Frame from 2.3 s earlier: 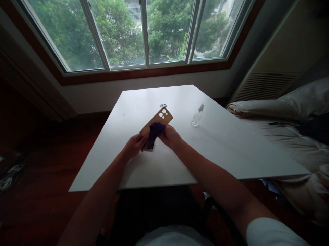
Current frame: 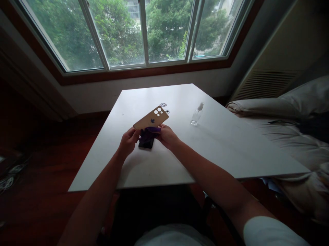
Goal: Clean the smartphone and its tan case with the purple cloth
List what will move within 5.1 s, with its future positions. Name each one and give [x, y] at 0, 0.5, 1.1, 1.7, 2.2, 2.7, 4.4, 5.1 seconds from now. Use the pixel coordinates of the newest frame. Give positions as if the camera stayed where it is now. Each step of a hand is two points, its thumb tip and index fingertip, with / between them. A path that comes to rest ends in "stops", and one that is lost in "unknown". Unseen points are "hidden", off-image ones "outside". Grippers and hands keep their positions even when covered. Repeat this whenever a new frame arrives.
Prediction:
tan phone case: [151, 120] [149, 123] [153, 126] [152, 128] [152, 129] [149, 127] [150, 152] [146, 143]
purple cloth: [151, 133] [162, 121] [153, 133] [161, 125] [156, 129] [151, 135] [171, 133] [138, 143]
left hand: [139, 130]/[139, 136] [140, 132]/[138, 140] [145, 135]/[143, 138] [143, 133]/[143, 137] [144, 135]/[144, 138] [140, 131]/[141, 135] [145, 141]/[144, 147] [139, 138]/[141, 139]
right hand: [150, 129]/[151, 124] [164, 118]/[167, 113] [149, 131]/[149, 127] [163, 119]/[167, 114] [154, 124]/[153, 120] [148, 129]/[150, 125] [167, 119]/[168, 125] [148, 147]/[146, 150]

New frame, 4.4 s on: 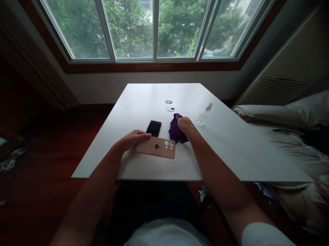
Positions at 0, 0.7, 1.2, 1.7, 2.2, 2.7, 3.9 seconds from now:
tan phone case: [156, 147] [152, 138] [152, 137] [157, 139] [159, 146] [162, 135] [153, 123]
purple cloth: [177, 130] [147, 136] [147, 135] [151, 136] [152, 141] [158, 127] [158, 118]
left hand: [152, 135]/[149, 142] [146, 132]/[147, 134] [147, 133]/[146, 134] [146, 124]/[147, 128] [149, 128]/[148, 131] [141, 119]/[142, 126] [145, 130]/[141, 135]
right hand: [174, 115]/[174, 122] [158, 141]/[153, 144] [149, 134]/[146, 123] [153, 131]/[155, 133] [149, 139]/[147, 130] [158, 122]/[162, 127] [162, 124]/[154, 120]

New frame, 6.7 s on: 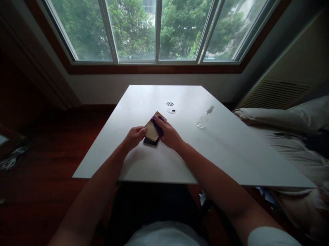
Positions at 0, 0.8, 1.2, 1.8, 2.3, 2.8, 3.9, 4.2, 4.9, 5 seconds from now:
tan phone case: [155, 126] [148, 117] [150, 119] [156, 123] [155, 122] [156, 123] [151, 132] [150, 132] [149, 142] [150, 144]
purple cloth: [158, 126] [148, 126] [151, 124] [174, 120] [175, 121] [168, 126] [163, 132] [163, 132] [155, 127] [154, 127]
left hand: [149, 128]/[145, 135] [140, 122]/[139, 130] [141, 123]/[139, 131] [146, 126]/[140, 134] [144, 126]/[138, 134] [150, 128]/[145, 137] [149, 128]/[151, 130] [149, 127]/[151, 128] [151, 135]/[152, 132] [152, 136]/[154, 132]
right hand: [160, 132]/[153, 116] [158, 137]/[143, 127] [161, 134]/[148, 123] [178, 117]/[180, 110] [179, 116]/[180, 114] [166, 118]/[167, 116] [159, 125]/[159, 120] [158, 126]/[158, 121] unknown

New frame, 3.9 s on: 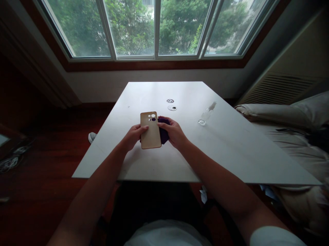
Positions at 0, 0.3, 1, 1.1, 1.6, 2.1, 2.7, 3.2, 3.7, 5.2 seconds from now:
tan phone case: [151, 131] [150, 130] [149, 141] [150, 143] [152, 142] [152, 144] [150, 136] [153, 142] stops
purple cloth: [163, 130] [163, 131] [155, 126] [154, 125] [150, 125] [151, 125] [169, 124] [153, 124] [154, 124] [149, 126]
left hand: [149, 126]/[151, 128] [149, 126]/[151, 126] [151, 134]/[152, 130] [152, 135]/[154, 131] [151, 134]/[154, 129] [153, 136]/[155, 128] [149, 131]/[151, 125] [154, 134]/[155, 127] [155, 134]/[157, 129] [151, 133]/[154, 128]

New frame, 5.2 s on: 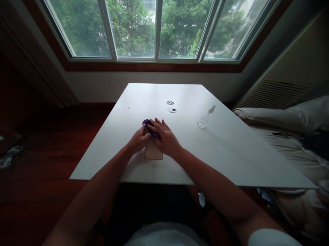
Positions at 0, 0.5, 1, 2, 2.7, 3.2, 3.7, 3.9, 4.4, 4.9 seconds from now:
tan phone case: [154, 143] [155, 144] [151, 137] [151, 138] [153, 144] [152, 150] [152, 151] [153, 151] [153, 150] [153, 147]
purple cloth: [151, 127] [153, 128] [164, 127] [170, 124] [154, 126] [158, 135] [159, 138] [160, 137] [160, 138] [160, 134]
left hand: [153, 135]/[155, 129] [153, 135]/[156, 130] [151, 130]/[151, 125] [151, 132]/[154, 128] [155, 134]/[156, 131] [153, 141]/[156, 141] [154, 141]/[156, 142] [155, 141]/[158, 141] [156, 141]/[159, 141] [156, 137]/[158, 135]
right hand: [157, 135]/[149, 121] [157, 135]/[149, 120] [168, 123]/[169, 113] [178, 115]/[177, 111] [155, 129]/[153, 128] [154, 129]/[155, 133] [156, 130]/[156, 133] [156, 130]/[157, 134] [156, 131]/[157, 133] [159, 128]/[155, 127]

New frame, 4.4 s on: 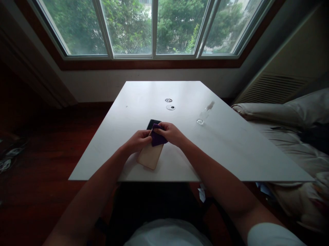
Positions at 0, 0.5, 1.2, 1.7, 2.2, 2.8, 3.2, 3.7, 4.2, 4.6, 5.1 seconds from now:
tan phone case: [152, 149] [151, 146] [146, 131] [145, 130] [145, 129] [143, 127] [140, 125] [139, 126] [137, 125] [141, 125] [147, 129]
purple cloth: [158, 136] [158, 133] [167, 118] [164, 127] [167, 129] [145, 136] [147, 133] [146, 131] [147, 134] [147, 138] [155, 141]
left hand: [154, 139]/[157, 139] [154, 135]/[156, 133] [143, 123]/[144, 123] [142, 122]/[142, 124] [141, 122]/[142, 124] [139, 121]/[140, 122] [136, 120]/[138, 120] [135, 121]/[136, 122] [134, 120]/[135, 120] [137, 120]/[139, 119] [144, 122]/[145, 124]
right hand: [154, 130]/[155, 131] [156, 127]/[152, 126] [179, 105]/[171, 97] [164, 115]/[163, 120] [164, 117]/[168, 121] [149, 139]/[146, 139] [150, 135]/[147, 126] [152, 132]/[148, 127] [151, 129]/[151, 129] [145, 140]/[145, 130] [152, 148]/[148, 139]

